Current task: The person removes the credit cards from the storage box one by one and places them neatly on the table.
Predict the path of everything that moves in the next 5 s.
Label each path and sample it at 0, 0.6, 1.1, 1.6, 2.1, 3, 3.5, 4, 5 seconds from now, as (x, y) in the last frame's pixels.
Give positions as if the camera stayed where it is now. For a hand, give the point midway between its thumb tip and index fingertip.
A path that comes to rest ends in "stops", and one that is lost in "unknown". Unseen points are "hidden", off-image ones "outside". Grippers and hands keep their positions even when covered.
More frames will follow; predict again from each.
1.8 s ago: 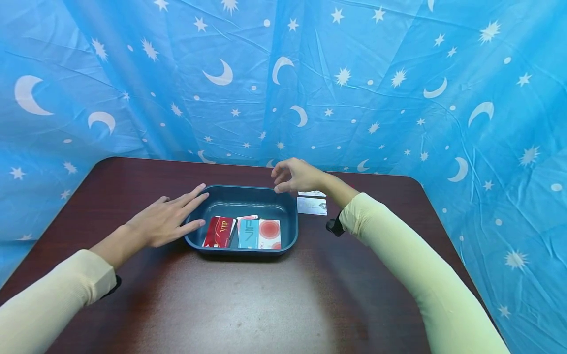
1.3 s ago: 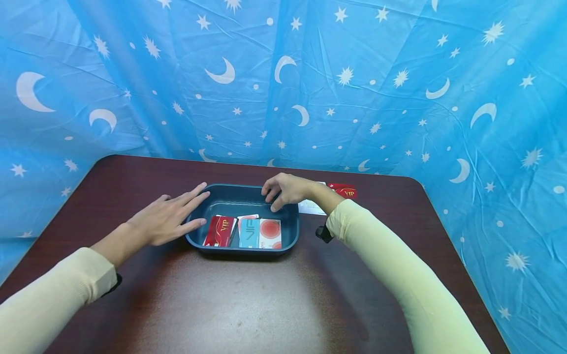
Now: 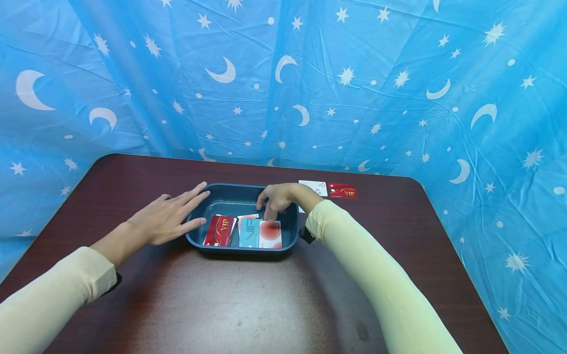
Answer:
white card with red circles: (270, 234) (270, 233) (271, 232) (276, 232) (283, 227) (321, 193) (335, 197) (345, 202) (348, 208)
right hand: (257, 217) (255, 216) (257, 218) (267, 219) (281, 212) (325, 185) (340, 189) (349, 197) (352, 202)

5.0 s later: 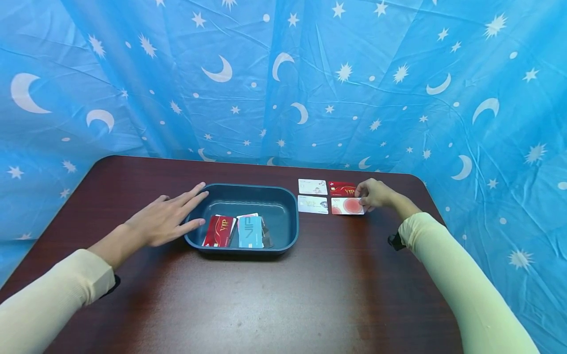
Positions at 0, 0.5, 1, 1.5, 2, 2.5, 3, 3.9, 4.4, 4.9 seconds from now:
right hand: (352, 201) (352, 203) (353, 202) (331, 188) (288, 185) (257, 197) (245, 211) (241, 219) (241, 220) (242, 224)

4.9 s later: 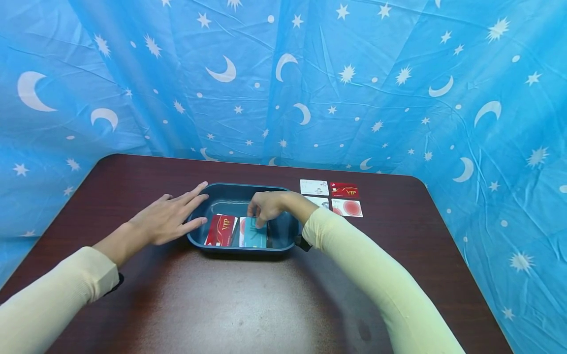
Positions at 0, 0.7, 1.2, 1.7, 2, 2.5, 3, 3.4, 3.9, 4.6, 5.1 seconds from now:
teal VIP card: (255, 232) (257, 232) (258, 232) (267, 231) (275, 225) (293, 200) (309, 188) (322, 190) (323, 203) (323, 220) (322, 225)
right hand: (245, 223) (245, 219) (251, 217) (256, 217) (262, 207) (284, 180) (307, 174) (320, 180) (322, 195) (323, 213) (323, 221)

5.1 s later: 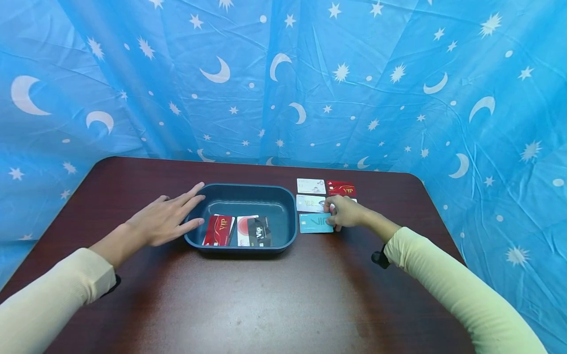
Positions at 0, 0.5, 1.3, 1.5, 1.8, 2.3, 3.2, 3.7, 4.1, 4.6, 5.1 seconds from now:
right hand: (319, 220) (316, 221) (317, 223) (318, 223) (318, 220) (297, 193) (248, 205) (244, 215) stops

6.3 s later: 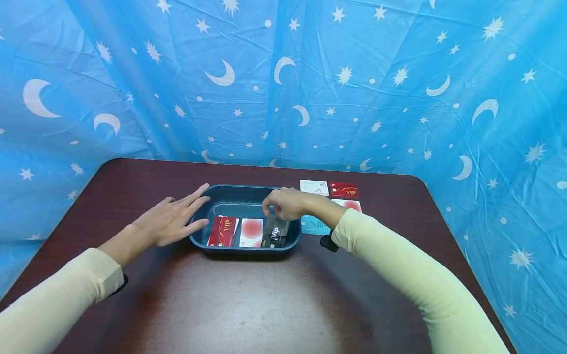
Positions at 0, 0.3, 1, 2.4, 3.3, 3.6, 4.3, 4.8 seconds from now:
black VIP card: (276, 231) (276, 231) (294, 209) (348, 212) (352, 225) stops
right hand: (266, 215) (269, 216) (292, 197) (351, 205) (356, 220) stops

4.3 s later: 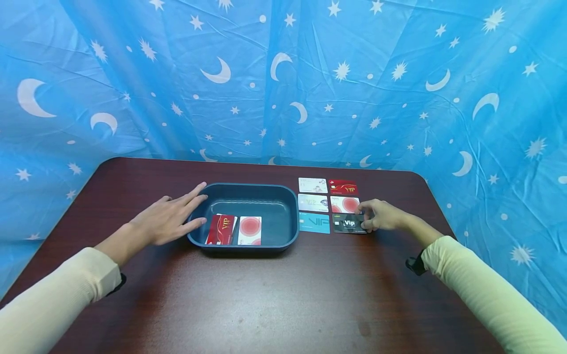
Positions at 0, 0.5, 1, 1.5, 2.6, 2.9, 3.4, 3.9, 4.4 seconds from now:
right hand: (352, 221) (352, 220) (334, 199) (287, 187) (245, 212) (241, 215) (238, 219) (237, 223) (238, 227)

